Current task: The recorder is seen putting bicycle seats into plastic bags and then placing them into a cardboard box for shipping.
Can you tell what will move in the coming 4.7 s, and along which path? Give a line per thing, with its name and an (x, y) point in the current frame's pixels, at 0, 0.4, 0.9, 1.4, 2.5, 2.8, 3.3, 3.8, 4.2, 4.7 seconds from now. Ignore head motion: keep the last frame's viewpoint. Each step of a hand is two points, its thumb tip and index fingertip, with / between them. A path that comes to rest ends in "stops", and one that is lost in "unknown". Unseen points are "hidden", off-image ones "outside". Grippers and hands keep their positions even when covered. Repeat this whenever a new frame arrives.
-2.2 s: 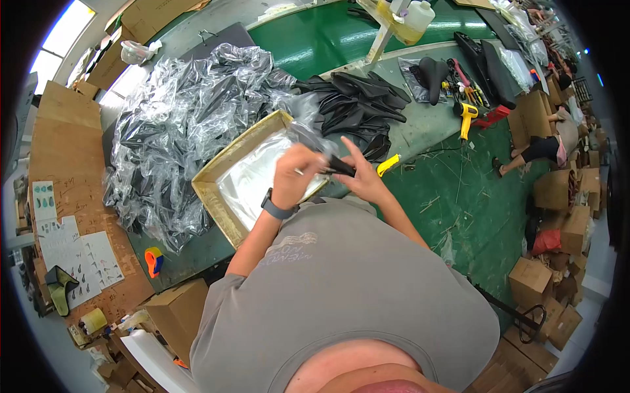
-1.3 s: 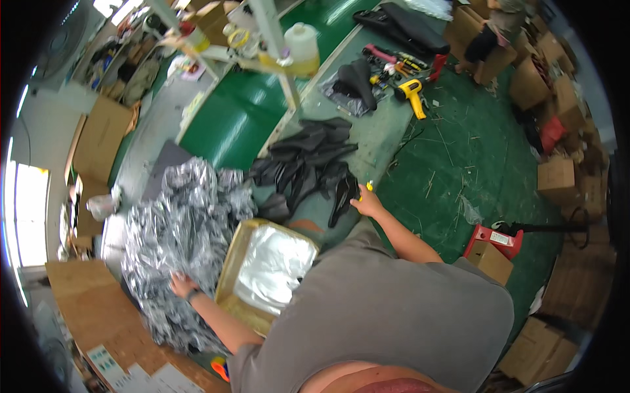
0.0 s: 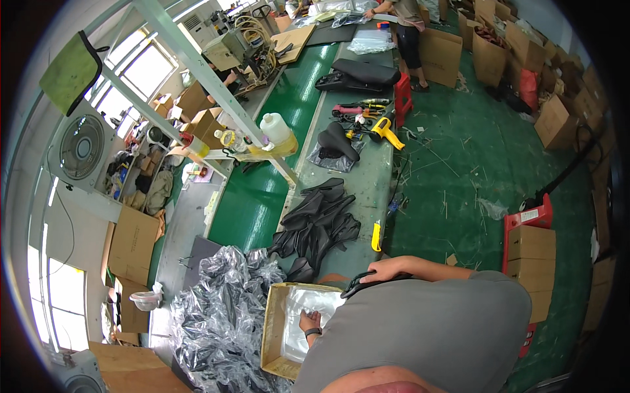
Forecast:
black bicycle saddle: (366, 283) (384, 271) (334, 256) (331, 265) (336, 256) (333, 275) (339, 266) (368, 251) (362, 244) (249, 304)
clear plastic bag: (311, 309) (292, 308) (315, 283) (319, 294) (327, 268) (333, 263) (348, 256) (355, 250) (359, 243) (258, 304)
left hand: (304, 311)/(308, 311) (296, 307)/(291, 306) (313, 294)/(315, 291) (302, 306)/(304, 303) (312, 294)/(309, 291) (308, 261)/(300, 252) (321, 256)/(329, 251) (341, 247)/(343, 245) (349, 283)/(356, 275) (271, 308)/(275, 307)
right hand: (362, 285)/(373, 279) (381, 270)/(383, 273) (350, 266)/(345, 264) (345, 268)/(340, 270) (346, 272)/(347, 268) (351, 286)/(347, 272) (363, 284)/(359, 274) (384, 261)/(382, 247) (363, 238)/(362, 242) (339, 275)/(330, 272)

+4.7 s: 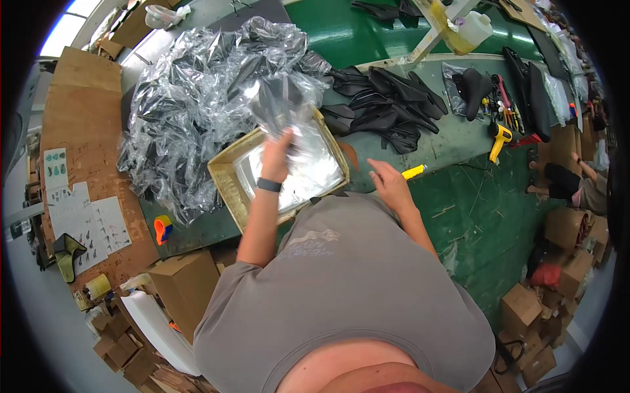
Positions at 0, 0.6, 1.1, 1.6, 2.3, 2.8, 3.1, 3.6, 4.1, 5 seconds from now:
black bicycle saddle: (379, 120) (380, 119) (432, 160) (398, 218) (395, 172) (376, 157) (359, 173) (367, 137) hidden hidden
clear plastic bag: hidden hidden (301, 156) (295, 157) (305, 151) (343, 179) (319, 179) (362, 144) hidden hidden
black bicycle saddle: (337, 119) (337, 119) (337, 119) (337, 119) (337, 119) (337, 119) (337, 119) (337, 119) (337, 119) (429, 191)
left hand: (289, 130)/(291, 132) (293, 133)/(295, 140) (316, 156)/(313, 158) (294, 151)/(299, 151) (313, 155)/(314, 150) (315, 170)/(321, 171) (304, 159)/(308, 162) (344, 171)/(349, 169) (187, 114)/(192, 112) (309, 166)/(312, 165)
right hand: (375, 175)/(372, 161) (379, 118)/(385, 119) (447, 161)/(444, 140) (398, 215)/(391, 198) (396, 202)/(391, 189) (384, 177)/(373, 179) (375, 206)/(371, 188) (365, 169)/(361, 161) (350, 126)/(356, 123) (436, 146)/(429, 149)

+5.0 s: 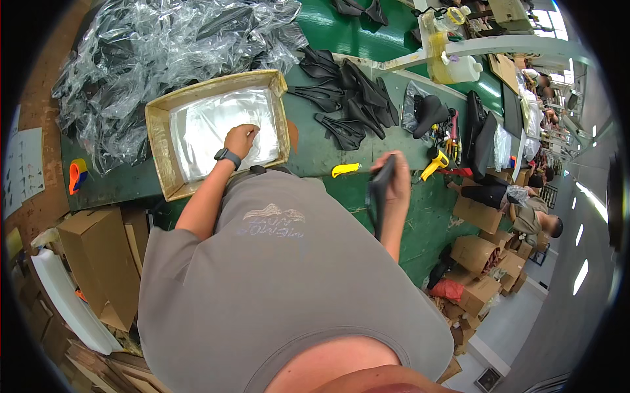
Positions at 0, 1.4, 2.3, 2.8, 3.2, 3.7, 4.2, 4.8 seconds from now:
black bicycle saddle: (380, 192) (317, 195) (328, 144) (323, 142) (274, 70) hidden hidden hidden
clear plastic bag: hidden (206, 131) (268, 150) (318, 146) (275, 77) hidden hidden hidden
black bicycle saddle: (343, 131) (343, 131) (343, 131) (343, 131) (343, 131) (348, 130) (323, 131) (321, 118)
clear plastic bag: hidden hidden hidden hidden hidden hidden (248, 118) (228, 110)
left hand: (253, 133)/(255, 132) (196, 131)/(194, 133) (223, 126)/(233, 123) (307, 201)/(308, 202) (269, 93)/(261, 96) (177, 87)/(171, 84) (261, 121)/(253, 122) (237, 122)/(238, 126)
right hand: (395, 153)/(386, 154) (316, 207)/(318, 196) (329, 175)/(319, 160) (328, 163)/(333, 150) (311, 150)/(301, 142) (329, 122)/(329, 107) (337, 133)/(341, 129) (314, 140)/(311, 137)

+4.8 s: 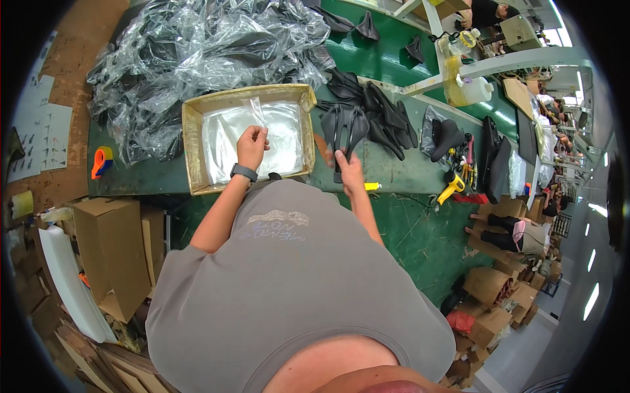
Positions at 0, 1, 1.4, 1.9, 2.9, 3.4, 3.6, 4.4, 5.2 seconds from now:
black bicycle saddle: (344, 133) (321, 153) (341, 146) (223, 24) hidden hidden hidden hidden hidden
clear plastic bag: (258, 118) (296, 146) (341, 147) (220, 38) hidden hidden hidden hidden hidden
black bicycle saddle: (343, 112) (343, 112) (343, 112) (343, 112) (355, 159) (287, 125) (308, 114) (324, 116) (301, 87)
clear plastic bag: hidden hidden hidden hidden (263, 135) (278, 159) (284, 153) (317, 97) (310, 92)
left hand: (266, 130)/(266, 134) (298, 122)/(304, 123) (324, 185)/(328, 193) (208, 47)/(214, 47) (274, 134)/(274, 135) (286, 153)/(292, 153) (273, 142)/(282, 141) (322, 143)/(329, 139) (300, 92)/(300, 91)
right hand: (337, 152)/(334, 149) (329, 186)/(332, 167) (346, 157)/(349, 150) (343, 126)/(335, 123) (359, 158)/(351, 162) (303, 140)/(296, 143) (317, 133)/(311, 135) (333, 167)/(350, 141) (338, 148)/(335, 139)

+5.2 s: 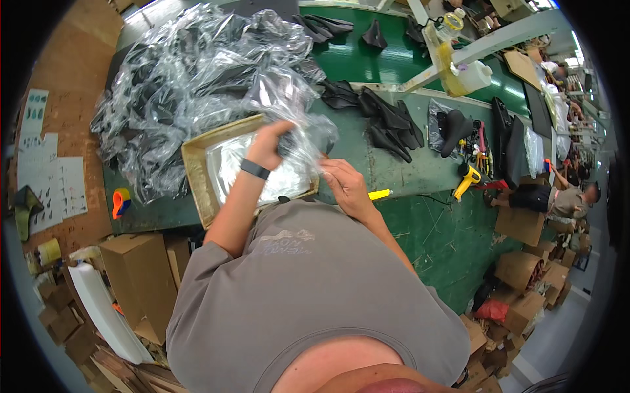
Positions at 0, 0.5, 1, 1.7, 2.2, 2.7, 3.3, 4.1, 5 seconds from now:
black bicycle saddle: (390, 142) (390, 141) (363, 153) (345, 164) (322, 164) (336, 180) (338, 184) hidden hidden
clear plastic bag: hidden hidden (277, 160) (266, 155) (283, 170) (296, 179) (339, 187) hidden hidden
left hand: (285, 121)/(286, 119) (212, 94)/(219, 100) (285, 162)/(279, 163) (275, 166)/(277, 161) (266, 187)/(269, 174) (289, 155)/(296, 157) (317, 216)/(321, 227) (205, 95)/(194, 90) (344, 186)/(348, 173)
right hand: (329, 174)/(324, 165) (396, 157)/(408, 147) (359, 165)/(368, 161) (350, 179)/(346, 175) (329, 180)/(320, 176) (333, 216)/(335, 199) (347, 188)/(342, 180) (477, 278)/(491, 227) (546, 213)/(549, 180)

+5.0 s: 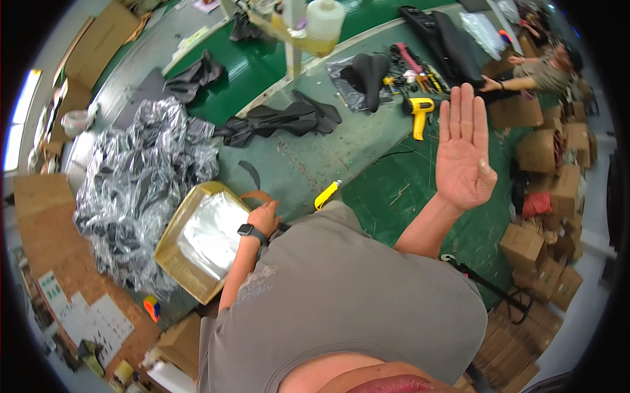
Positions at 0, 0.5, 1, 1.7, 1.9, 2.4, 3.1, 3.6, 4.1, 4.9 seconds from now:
black bicycle saddle: (285, 120) (285, 120) (283, 123) (289, 175) (293, 187) (284, 196) (288, 206) (286, 210) (204, 223) (205, 245)
clear plastic bag: hidden hidden hidden hidden hidden hidden hidden (227, 219) (196, 248) (197, 267)
left hand: (279, 216)/(277, 202) (286, 214)/(279, 203) (282, 214)/(274, 209) (232, 211)/(225, 209) (223, 212)/(226, 210) (214, 228)/(202, 230) (183, 250)/(178, 248) (237, 213)/(235, 211) (194, 254)/(197, 251) (177, 259)/(182, 256)
right hand: (491, 162)/(480, 95) (470, 59)/(429, 22) (292, 125)/(287, 103) (302, 174)/(302, 166) (307, 192)/(312, 177) (288, 209)/(293, 205) (291, 221)/(296, 217) (289, 224)/(296, 216) (221, 239)/(212, 234) (223, 257)/(215, 254)

